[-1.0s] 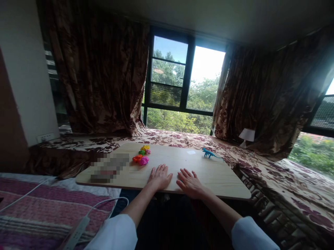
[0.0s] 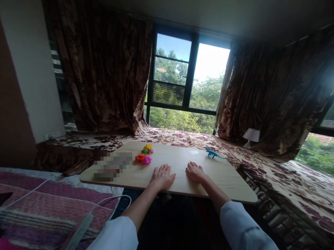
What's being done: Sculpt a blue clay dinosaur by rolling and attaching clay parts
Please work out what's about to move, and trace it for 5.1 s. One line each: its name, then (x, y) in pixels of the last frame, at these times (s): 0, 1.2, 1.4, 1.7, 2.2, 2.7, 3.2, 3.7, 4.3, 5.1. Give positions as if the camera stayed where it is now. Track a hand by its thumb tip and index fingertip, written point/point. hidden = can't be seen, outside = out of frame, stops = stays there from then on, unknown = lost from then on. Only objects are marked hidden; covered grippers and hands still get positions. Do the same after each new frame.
blue clay strip: hidden (210, 184) (210, 185) (210, 187) (209, 184) (209, 185) (208, 186) (200, 177) (192, 184) hidden
right hand: (187, 170)/(188, 165) (185, 174)/(187, 167) (185, 169)/(188, 164) (183, 178)/(186, 170) (183, 173)/(186, 167) (183, 172)/(186, 165) (182, 179)/(185, 171) (195, 164)/(196, 160) (190, 175)/(192, 168) (189, 176)/(191, 169)

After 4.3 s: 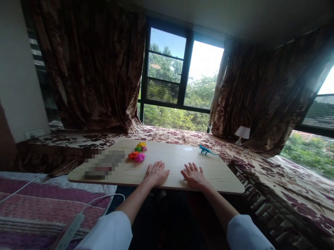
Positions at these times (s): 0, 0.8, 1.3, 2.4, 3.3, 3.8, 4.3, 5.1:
blue clay strip: (185, 180) hidden hidden (183, 171) (182, 164) (177, 164) (179, 169) (180, 172)
right hand: (183, 171)/(185, 165) (181, 172)/(184, 165) (180, 176)/(182, 168) (182, 166)/(184, 160) (190, 169)/(188, 168) (184, 168)/(183, 166) (189, 166)/(185, 162) (185, 168)/(182, 165)

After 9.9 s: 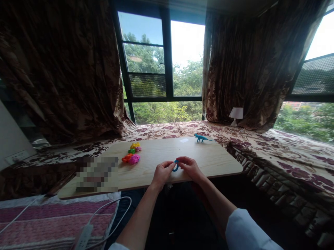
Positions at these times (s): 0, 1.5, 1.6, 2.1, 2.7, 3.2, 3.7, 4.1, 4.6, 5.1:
blue clay strip: (177, 167) (178, 168) (178, 168) (177, 169) (177, 167) (177, 167) (176, 169) (176, 164) (175, 157) (168, 159)
left hand: (176, 163)/(177, 163) (177, 164)/(177, 164) (177, 164)/(177, 164) (176, 164)/(177, 163) (175, 163)/(176, 162) (175, 163)/(177, 163) (175, 163)/(177, 164) (175, 161)/(175, 162) (174, 162)/(174, 160) (163, 159)/(171, 159)
right hand: (179, 163)/(177, 160) (178, 163)/(176, 161) (178, 163)/(175, 161) (178, 163)/(176, 161) (179, 162)/(177, 160) (179, 162)/(177, 160) (178, 163)/(176, 162) (180, 164)/(175, 157) (177, 163)/(173, 158) (172, 168)/(168, 159)

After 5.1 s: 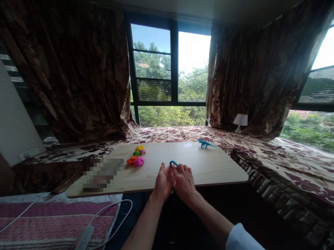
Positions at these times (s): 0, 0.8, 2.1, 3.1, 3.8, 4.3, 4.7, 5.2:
blue clay strip: (173, 163) (172, 161) (175, 161) (180, 168) (182, 169) (183, 171) stops
left hand: (168, 163)/(176, 163) (167, 163)/(176, 161) (176, 165)/(176, 162) (179, 165)/(179, 164) (180, 166)/(181, 167) (181, 166)/(181, 166) stops
right hand: (176, 172)/(173, 163) (175, 172)/(172, 164) (185, 168)/(177, 159) (184, 164)/(182, 162) (183, 167)/(181, 163) (184, 166)/(181, 164) stops

